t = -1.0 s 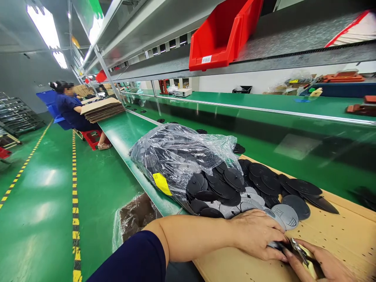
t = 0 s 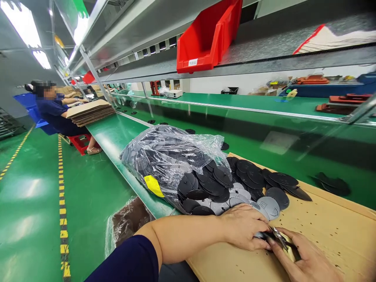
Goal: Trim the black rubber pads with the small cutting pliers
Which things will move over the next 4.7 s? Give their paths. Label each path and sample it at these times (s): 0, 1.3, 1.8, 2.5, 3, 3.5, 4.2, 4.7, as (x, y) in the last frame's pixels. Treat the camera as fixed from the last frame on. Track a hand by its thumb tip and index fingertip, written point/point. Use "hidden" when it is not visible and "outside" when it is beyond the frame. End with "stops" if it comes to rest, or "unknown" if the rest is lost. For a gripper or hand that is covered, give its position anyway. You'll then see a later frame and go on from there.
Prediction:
small cutting pliers: (283, 242) (356, 267) (374, 275) (367, 267) (354, 260) outside (336, 260) (304, 247)
black rubber pad: (263, 235) (269, 240) (311, 225) hidden hidden hidden hidden hidden
black rubber pad: hidden (373, 198) (373, 198) (373, 198) (366, 192) (338, 197) (282, 207) (290, 217)
left hand: (270, 249)/(268, 232) (275, 255)/(277, 239) (328, 240)/(332, 227) (320, 178)/(308, 166) (331, 192)/(316, 173) unknown
right hand: (269, 237)/(271, 230) (341, 249)/(352, 248) (363, 254)/(362, 252) (347, 247)/(349, 245) (339, 244)/(343, 242) (357, 255)/(351, 243) (315, 246)/(318, 230) (293, 243)/(296, 227)

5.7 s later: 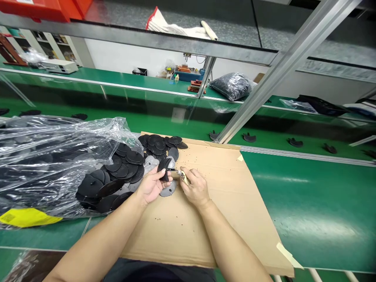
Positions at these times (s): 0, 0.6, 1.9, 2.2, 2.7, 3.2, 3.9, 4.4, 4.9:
small cutting pliers: (183, 175) (186, 175) (171, 183) (171, 184) (172, 187) (194, 176) (193, 179) (189, 180) (187, 180)
black rubber pad: (165, 168) (163, 165) (160, 176) (161, 177) (159, 162) (162, 164) (161, 169) (167, 174) (166, 177)
flat black rubber disc: (167, 188) (167, 188) (167, 188) (167, 188) (167, 188) (180, 180) (173, 172) (177, 176) (177, 179)
left hand: (166, 170)/(165, 169) (162, 164)/(161, 163) (167, 167)/(167, 166) (168, 168)/(167, 167) (158, 161)/(156, 159) (168, 168)/(165, 166) (172, 173)/(168, 167) (175, 177)/(174, 172) (176, 180)/(173, 174)
right hand: (182, 177)/(179, 168) (182, 177)/(180, 169) (174, 185)/(169, 174) (176, 188)/(170, 176) (170, 190)/(168, 182) (182, 180)/(182, 177) (182, 178)/(182, 177) (179, 180)/(181, 178) (178, 181)/(179, 181)

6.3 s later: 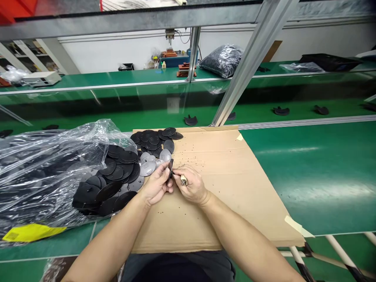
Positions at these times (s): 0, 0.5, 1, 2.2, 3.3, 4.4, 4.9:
small cutting pliers: (183, 180) (191, 169) (191, 163) (195, 160) (178, 170) (181, 168) (173, 174)
black rubber pad: (170, 170) (160, 157) (125, 122) stops
black rubber pad: (190, 121) (190, 121) (190, 121) (152, 159) (158, 166) (158, 161) (152, 169)
left hand: (170, 169)/(171, 164) (163, 155)/(157, 149) (161, 121)/(157, 116) (162, 157)/(155, 153) (158, 162)/(157, 163) (156, 160)/(154, 161) (154, 159)/(154, 157)
right hand: (176, 177)/(170, 174) (180, 166)/(180, 161) (183, 160)/(183, 157) (188, 155)/(188, 152) (176, 171)/(172, 161) (178, 170)/(174, 162) (172, 178)/(167, 167)

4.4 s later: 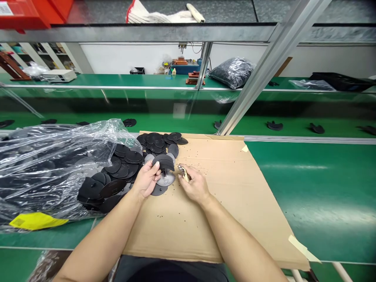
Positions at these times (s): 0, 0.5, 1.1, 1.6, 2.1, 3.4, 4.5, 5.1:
small cutting pliers: (184, 173) (176, 179) (172, 185) (170, 184) (175, 177) (189, 174) (185, 178) (186, 181)
black rubber pad: (163, 164) (156, 171) (159, 177) (160, 179) (158, 164) (166, 172) (170, 177) (169, 172)
flat black rubber disc: (166, 179) (166, 179) (166, 179) (166, 179) (166, 179) (174, 173) (177, 178) hidden
left hand: (161, 163)/(158, 164) (159, 162)/(158, 159) (164, 165)/(166, 164) (166, 167)/(167, 167) (156, 159)/(156, 155) (173, 175)/(171, 169) (175, 180)/(172, 179) (170, 171)/(169, 162)
right hand: (181, 175)/(178, 166) (174, 182)/(170, 171) (169, 187)/(166, 176) (174, 188)/(168, 176) (172, 179)/(170, 170) (178, 173)/(179, 174) (176, 179)/(180, 180) (177, 178)/(174, 170)

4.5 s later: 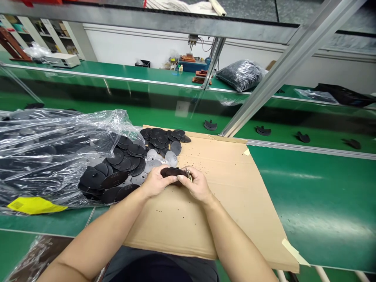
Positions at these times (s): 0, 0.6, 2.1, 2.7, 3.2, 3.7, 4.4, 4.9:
small cutting pliers: (189, 175) (189, 178) (195, 167) (198, 166) (197, 164) (200, 165) (184, 171) (183, 172)
black rubber pad: (171, 173) (170, 168) (147, 119) (137, 118) stops
black rubber pad: (210, 125) (210, 125) (210, 125) (216, 125) hidden hidden (166, 163) (165, 164)
left hand: (178, 177)/(175, 175) (174, 167)/(173, 158) (171, 120)/(169, 112) (206, 127)/(200, 120) unknown
right hand: (179, 175)/(182, 177) (180, 175)/(178, 167) (188, 163)/(193, 157) (193, 161)/(197, 159) (189, 161)/(196, 159) (194, 167)/(198, 155) (182, 173)/(180, 163) (186, 174)/(179, 165)

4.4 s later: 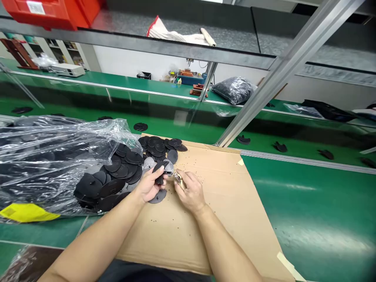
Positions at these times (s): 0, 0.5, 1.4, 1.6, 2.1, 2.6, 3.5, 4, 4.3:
small cutting pliers: (179, 179) (178, 180) (176, 184) (174, 185) (173, 185) (172, 186) (156, 202) (173, 190) (188, 182)
black rubber pad: (162, 172) (160, 172) (164, 174) (166, 175) (169, 177) (170, 178) (160, 164) (157, 164) (165, 170)
flat black rubber disc: (157, 196) (157, 196) (157, 196) (157, 196) (157, 196) (157, 196) (153, 194) (161, 191) (175, 180)
left hand: (165, 167)/(162, 170) (164, 167)/(162, 170) (164, 169)/(164, 164) (166, 170)/(166, 166) (167, 171)/(168, 167) (168, 172)/(168, 168) (159, 164)/(154, 160) (162, 166)/(159, 166) (171, 175)/(169, 170)
right hand: (177, 181)/(175, 171) (181, 182)/(174, 174) (176, 185)/(172, 176) (174, 187)/(169, 178) (174, 188)/(169, 179) (175, 189)/(168, 180) (159, 201)/(154, 196) (167, 192)/(164, 188) (180, 182)/(178, 178)

